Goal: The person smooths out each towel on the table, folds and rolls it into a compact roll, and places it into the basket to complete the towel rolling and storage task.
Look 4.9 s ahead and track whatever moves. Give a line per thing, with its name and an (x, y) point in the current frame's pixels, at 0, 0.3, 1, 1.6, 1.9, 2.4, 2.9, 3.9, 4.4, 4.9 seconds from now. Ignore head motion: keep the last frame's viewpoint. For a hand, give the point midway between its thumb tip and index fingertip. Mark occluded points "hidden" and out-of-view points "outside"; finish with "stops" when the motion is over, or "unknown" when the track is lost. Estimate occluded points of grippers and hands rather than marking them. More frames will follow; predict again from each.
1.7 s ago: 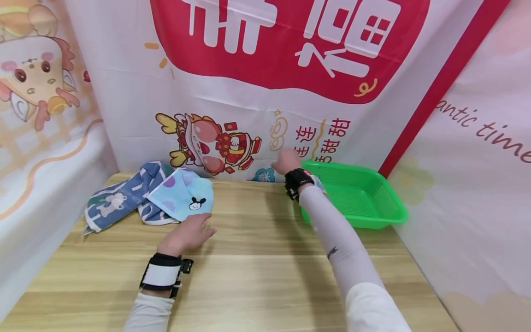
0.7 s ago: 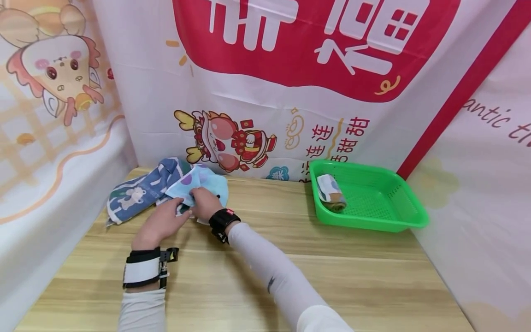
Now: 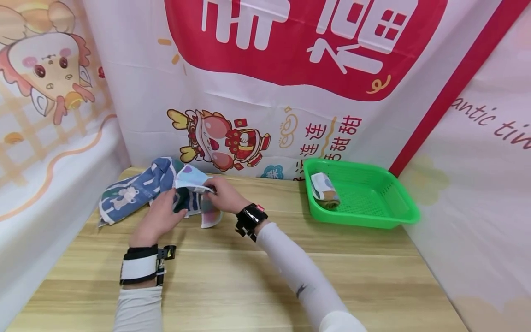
light blue polka-dot towel: (196, 187) (214, 199) (235, 208) (252, 196) (243, 187) (232, 176) (211, 174) (241, 175) (242, 211) (249, 224)
blue and white striped towel: (141, 192) (141, 192) (141, 192) (171, 202) (167, 203) (166, 207) (151, 207) (143, 215) stops
left hand: (179, 198) (186, 190) (219, 197) (221, 176) (227, 161) (219, 166) (190, 163) (192, 166) (194, 218) (189, 254)
right hand: (200, 193) (215, 191) (242, 185) (269, 176) (251, 177) (228, 148) (232, 124) (290, 149) (303, 184) (314, 235)

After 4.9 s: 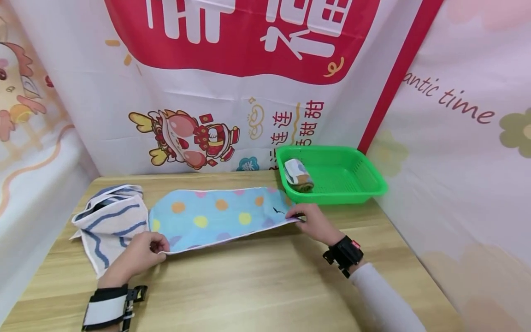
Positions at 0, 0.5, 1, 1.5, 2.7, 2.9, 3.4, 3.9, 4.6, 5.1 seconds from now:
light blue polka-dot towel: (221, 217) (233, 228) (241, 245) (238, 246) (244, 249) (244, 250) (244, 251) (243, 254) (243, 255) (236, 237)
left hand: (164, 254) (166, 264) (175, 270) (171, 237) (177, 213) (171, 212) (173, 210) (170, 216) (168, 215) (161, 200)
right hand: (287, 219) (301, 256) (299, 256) (295, 227) (304, 225) (304, 225) (298, 211) (296, 213) (296, 211) (300, 193)

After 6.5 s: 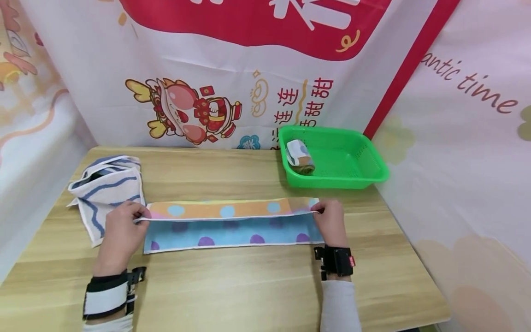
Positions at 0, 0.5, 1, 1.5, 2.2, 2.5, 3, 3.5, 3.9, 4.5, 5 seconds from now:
light blue polka-dot towel: (231, 221) (232, 223) (233, 224) (233, 225) (234, 226) (235, 226) (240, 225) (252, 221) (256, 221) (256, 223) (248, 222)
left hand: (146, 218) (148, 233) (153, 241) (158, 241) (158, 238) (172, 223) (184, 223) (199, 224) stops
right hand: (309, 212) (309, 227) (309, 232) (309, 234) (303, 238) (295, 220) (293, 221) (312, 208) (327, 216) (326, 213) (300, 193)

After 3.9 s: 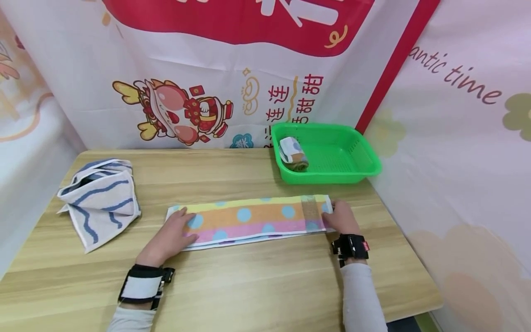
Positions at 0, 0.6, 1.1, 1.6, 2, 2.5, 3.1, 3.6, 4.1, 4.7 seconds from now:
light blue polka-dot towel: (251, 219) (250, 221) (242, 221) (233, 222) (219, 224) (214, 227) (214, 219) (205, 227) (202, 229) (206, 223)
left hand: (193, 225) (193, 226) (193, 224) (195, 214) (195, 213) (191, 208) (181, 209) (169, 221) (162, 229) (158, 215)
right hand: (322, 212) (320, 209) (293, 190) (258, 186) (231, 196) (196, 208) (174, 224) (223, 213) (224, 219) (228, 224)

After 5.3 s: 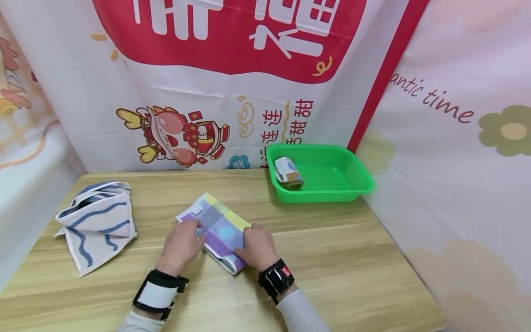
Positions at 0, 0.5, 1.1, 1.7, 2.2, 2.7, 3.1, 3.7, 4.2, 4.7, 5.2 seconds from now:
light blue polka-dot towel: (218, 231) (239, 223) (239, 223) (238, 223) (235, 223) (235, 225) (236, 226) (236, 220) (234, 218) (230, 218) (234, 222)
left hand: (200, 232) (228, 247) (226, 260) (223, 251) (227, 249) (227, 247) (228, 244) (230, 241) (228, 236) (228, 229) (225, 234)
right hand: (236, 246) (237, 246) (237, 250) (236, 256) (237, 249) (236, 241) (235, 251) (233, 241) (235, 239) (235, 236) (225, 234)

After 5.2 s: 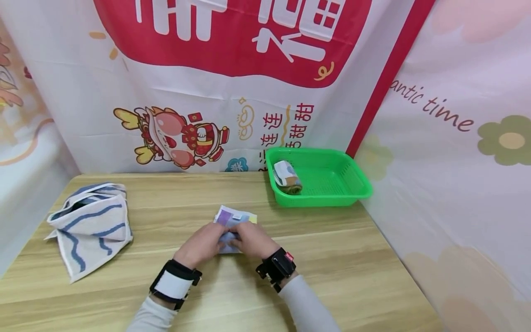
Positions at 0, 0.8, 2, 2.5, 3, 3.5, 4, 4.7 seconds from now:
light blue polka-dot towel: (233, 226) (231, 224) (233, 232) (237, 238) (233, 230) (281, 185) (317, 159) (302, 171)
left hand: (224, 239) (226, 229) (226, 232) (225, 231) (230, 226) (216, 217) (205, 218) (188, 222)
right hand: (224, 238) (229, 229) (232, 233) (231, 229) (231, 232) (274, 181) (312, 158) (297, 174)

